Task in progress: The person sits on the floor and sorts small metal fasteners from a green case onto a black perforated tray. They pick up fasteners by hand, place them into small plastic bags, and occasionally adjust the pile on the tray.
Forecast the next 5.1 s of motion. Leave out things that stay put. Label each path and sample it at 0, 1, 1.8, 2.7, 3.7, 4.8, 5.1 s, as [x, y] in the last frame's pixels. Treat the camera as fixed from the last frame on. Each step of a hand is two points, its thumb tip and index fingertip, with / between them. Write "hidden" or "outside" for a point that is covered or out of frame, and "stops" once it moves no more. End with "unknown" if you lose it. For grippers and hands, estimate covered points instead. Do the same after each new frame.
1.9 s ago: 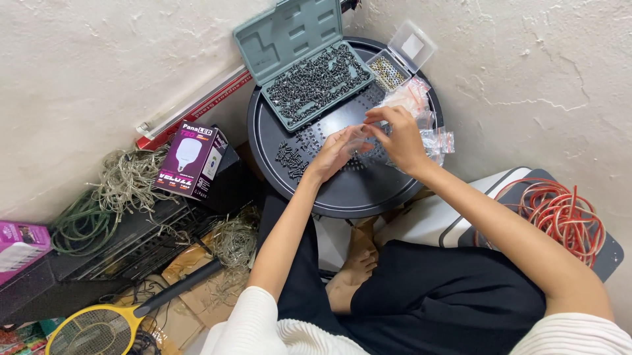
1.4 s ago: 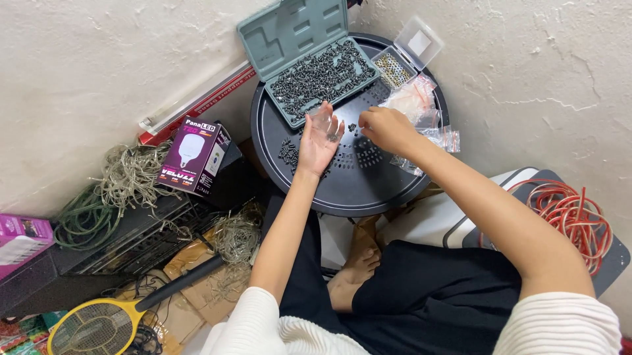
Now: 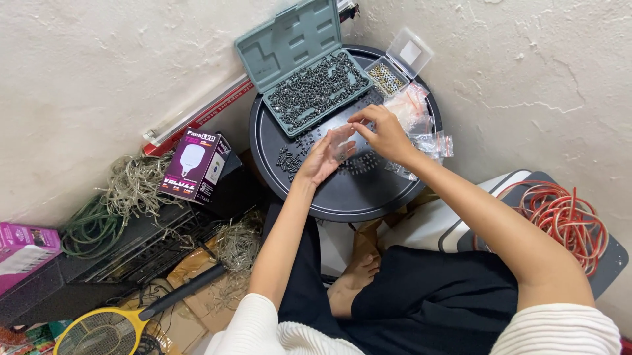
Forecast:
small clear zip bag: [341, 142] [306, 134] [326, 140] [334, 140] [316, 136] [315, 131] [317, 128]
left hand: [329, 128]/[346, 126] [283, 125]/[298, 110] [309, 121]/[328, 115] [320, 126]/[337, 122] [297, 122]/[314, 111] [296, 118]/[312, 107] [298, 116]/[315, 105]
right hand: [353, 125]/[350, 122] [342, 143]/[337, 126] [350, 131]/[352, 131] [344, 119]/[343, 115] [346, 139]/[349, 135] [349, 126]/[353, 129] [349, 124]/[355, 125]

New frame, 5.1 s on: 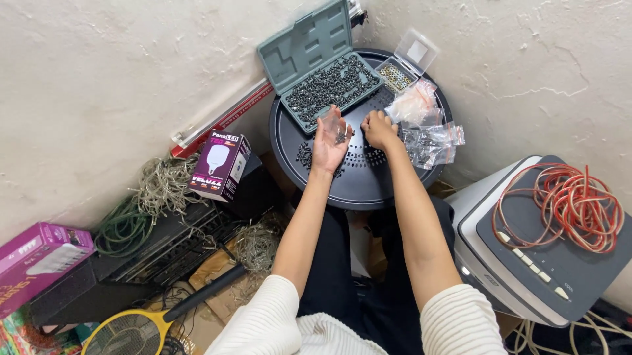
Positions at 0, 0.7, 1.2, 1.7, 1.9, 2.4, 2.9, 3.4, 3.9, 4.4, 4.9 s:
small clear zip bag: [334, 126] [330, 129] [327, 125] [328, 127] [328, 127] [335, 134] [348, 138] [331, 128] [326, 123] [342, 130] [353, 130]
left hand: [316, 116]/[331, 105] [311, 117]/[326, 107] [309, 117]/[323, 107] [309, 118]/[323, 107] [309, 118]/[324, 107] [321, 121]/[336, 114] [341, 128]/[353, 125] [315, 115]/[334, 108] [307, 113]/[323, 102] [330, 115]/[346, 110] [343, 119]/[359, 118]
right hand: [362, 123]/[367, 125] [360, 126]/[363, 128] [358, 126]/[361, 126] [358, 126]/[361, 126] [357, 126]/[360, 126] [355, 123]/[356, 122] [357, 119]/[362, 113] [354, 129]/[359, 124] [349, 143]/[354, 134] [363, 117]/[361, 117] [367, 113]/[362, 105]

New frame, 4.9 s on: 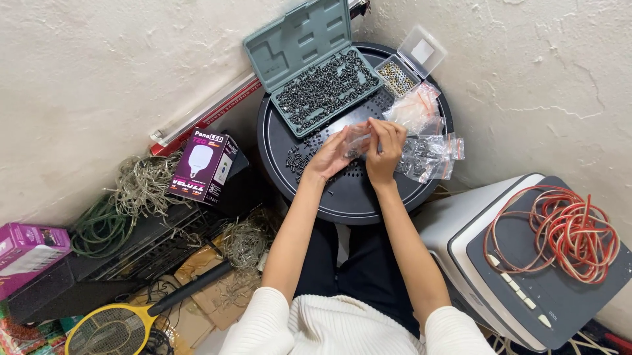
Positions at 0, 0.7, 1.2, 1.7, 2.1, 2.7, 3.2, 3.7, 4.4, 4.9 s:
small clear zip bag: [357, 140] [333, 127] [349, 136] [355, 145] [359, 142] [344, 128] [350, 139] [353, 142] [354, 142] [385, 133]
left hand: [346, 125]/[363, 124] [314, 115]/[335, 105] [337, 121]/[356, 116] [352, 130]/[367, 127] [350, 126]/[366, 126] [330, 119]/[350, 107] [352, 130]/[356, 125] [349, 129]/[355, 130] [352, 130]/[358, 132] [378, 146]/[376, 133]
right hand: [372, 124]/[368, 115] [347, 141]/[348, 142] [375, 125]/[373, 123] [366, 132]/[368, 128] [368, 134]/[365, 123] [343, 139]/[349, 135] [356, 132]/[358, 132] [361, 128]/[361, 129] [359, 130]/[359, 132] [396, 123]/[395, 122]

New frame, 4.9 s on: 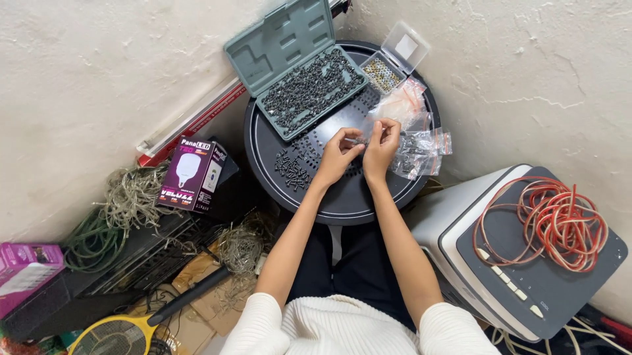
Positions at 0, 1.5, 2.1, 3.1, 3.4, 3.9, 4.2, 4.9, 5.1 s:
left hand: [363, 146]/[361, 133] [285, 149]/[286, 147] [291, 151]/[287, 147] [291, 157]/[294, 150] [288, 158]/[291, 151] [289, 157]/[292, 152] [289, 157]/[292, 153] [281, 160]/[284, 149] [279, 163]/[282, 151]
right hand: [380, 122]/[379, 121] [308, 156]/[301, 148] [311, 152]/[297, 144] [322, 150]/[309, 145] [323, 150]/[311, 146] [322, 150]/[310, 147] [321, 151]/[310, 146] [310, 151]/[302, 143] [308, 152]/[299, 146]

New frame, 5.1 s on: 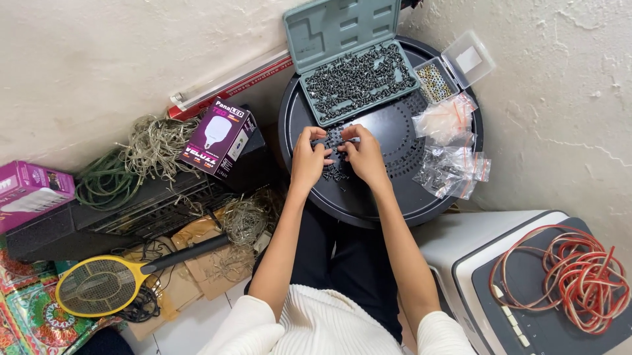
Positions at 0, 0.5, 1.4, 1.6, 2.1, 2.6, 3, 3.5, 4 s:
left hand: [318, 148]/[324, 136] [320, 143]/[321, 136] [333, 125]/[334, 119] [335, 129]/[331, 119] [329, 130]/[327, 123] [315, 133]/[318, 132] [325, 137]/[321, 136] [326, 131]/[319, 132] [325, 130]/[321, 132]
right hand: [348, 143]/[342, 135] [348, 144]/[341, 137] [354, 131]/[347, 124] [356, 130]/[349, 123] [340, 137]/[334, 131] [342, 138]/[335, 130] [331, 140]/[326, 132] [332, 137]/[332, 136] [338, 135]/[337, 134]

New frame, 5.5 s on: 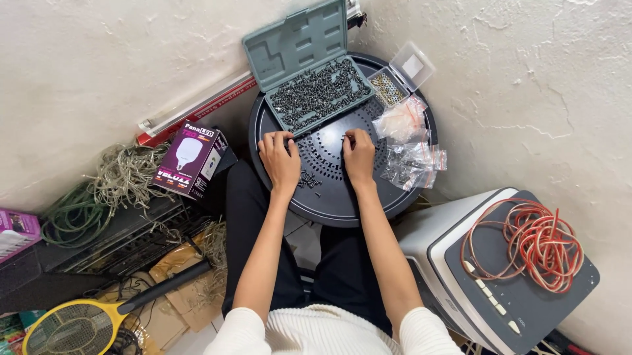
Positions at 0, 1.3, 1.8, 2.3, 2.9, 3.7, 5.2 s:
left hand: [292, 142]/[292, 140] [291, 140]/[293, 142] [294, 141]/[295, 142] [298, 141]/[299, 140] [335, 143]/[335, 130] [336, 139]/[339, 132] [297, 152]/[294, 149]
right hand: [348, 137]/[347, 135] [347, 137]/[344, 135] [347, 135]/[344, 133] [347, 136]/[345, 134] [355, 139]/[348, 131] [344, 140]/[345, 133] [303, 160]/[302, 158]

